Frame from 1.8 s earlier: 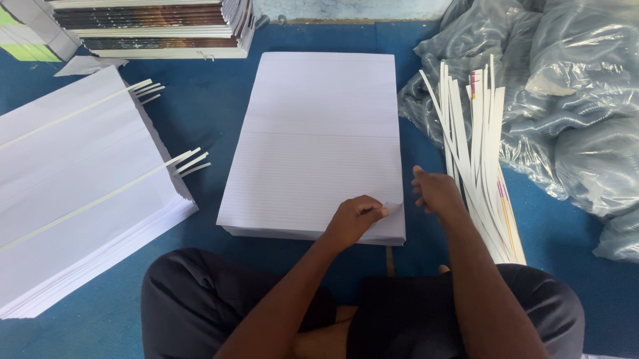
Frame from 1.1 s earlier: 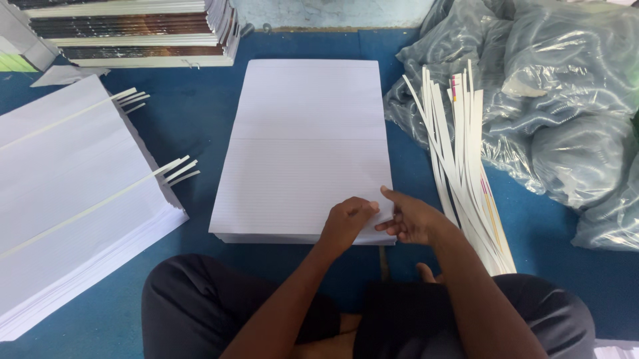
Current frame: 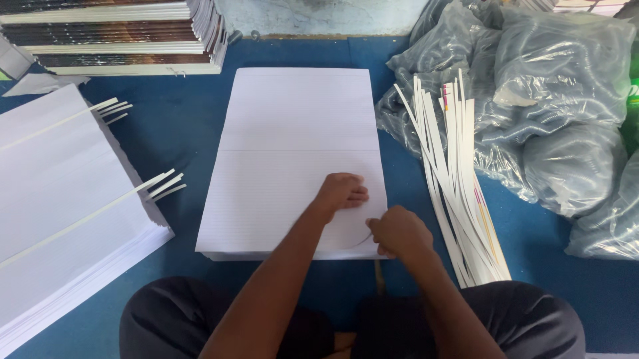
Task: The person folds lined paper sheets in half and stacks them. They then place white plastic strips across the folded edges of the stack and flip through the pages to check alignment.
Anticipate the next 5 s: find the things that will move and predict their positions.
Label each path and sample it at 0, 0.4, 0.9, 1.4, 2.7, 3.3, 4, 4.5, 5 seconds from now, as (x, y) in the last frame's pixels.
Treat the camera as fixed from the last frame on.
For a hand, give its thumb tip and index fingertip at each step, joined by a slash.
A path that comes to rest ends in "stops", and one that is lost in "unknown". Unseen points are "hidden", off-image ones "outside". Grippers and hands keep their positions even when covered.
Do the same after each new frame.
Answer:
left hand: (361, 178)/(363, 183) (327, 150)/(341, 162) (317, 143)/(336, 153) (310, 144)/(333, 152) (305, 136)/(328, 146) (333, 138)/(337, 143) (338, 142)/(331, 140) (334, 155)/(333, 136) (343, 144)/(339, 143)
right hand: (368, 222)/(378, 244) (336, 232)/(344, 233) (348, 248)/(364, 254) (352, 254)/(372, 259) stops

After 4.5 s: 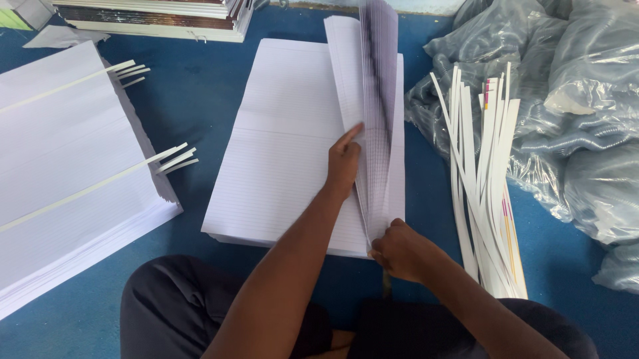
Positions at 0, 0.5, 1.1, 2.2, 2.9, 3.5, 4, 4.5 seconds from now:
left hand: (357, 147)/(357, 126) (369, 138)/(363, 134) (366, 141)/(361, 135) (375, 143)/(367, 135) (361, 149)/(355, 123) (378, 140)/(371, 136) stops

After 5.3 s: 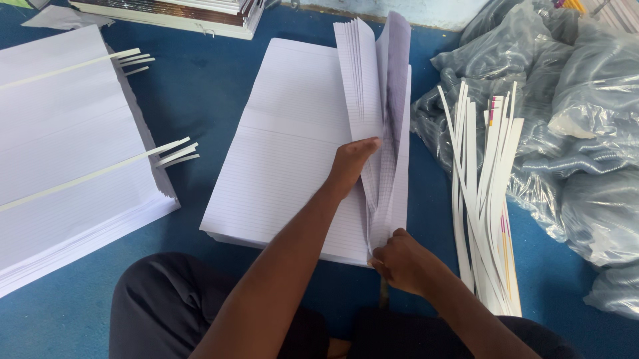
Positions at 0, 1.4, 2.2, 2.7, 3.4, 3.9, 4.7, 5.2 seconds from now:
left hand: (378, 146)/(377, 142) (371, 155)/(374, 131) (388, 153)/(379, 142) (381, 154)/(378, 143) (377, 151)/(381, 142) (390, 152)/(382, 141) (381, 150)/(376, 130) (379, 149)/(385, 139)

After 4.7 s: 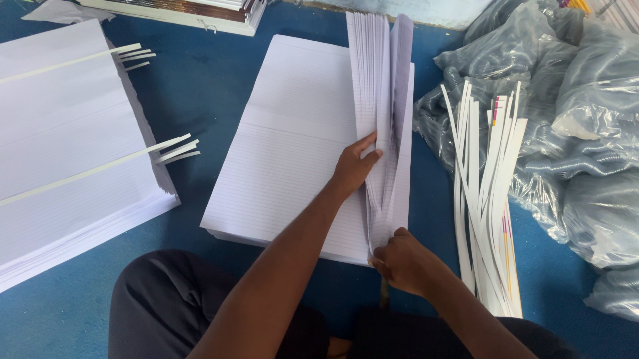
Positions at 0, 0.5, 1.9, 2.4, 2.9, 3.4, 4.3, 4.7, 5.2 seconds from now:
left hand: (382, 150)/(376, 130) (380, 149)/(385, 139) (380, 154)/(377, 132) (381, 154)/(386, 145) (394, 155)/(387, 145) stops

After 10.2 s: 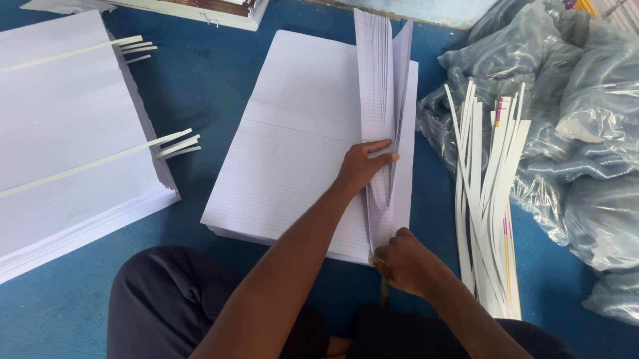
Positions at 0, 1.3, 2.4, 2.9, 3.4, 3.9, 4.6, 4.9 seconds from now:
left hand: (398, 157)/(391, 143) (388, 152)/(385, 152) (415, 152)/(384, 130) (393, 135)/(384, 124) (399, 229)/(391, 253) (358, 234)/(358, 247) (210, 189)/(224, 190) (225, 162)/(233, 172)
right hand: (370, 266)/(386, 272) (394, 196)/(401, 187) (406, 189)/(397, 195) (400, 207)/(412, 193) (404, 205)/(406, 191) (403, 206)/(407, 191) (402, 206)/(402, 203) (402, 205)/(403, 203)

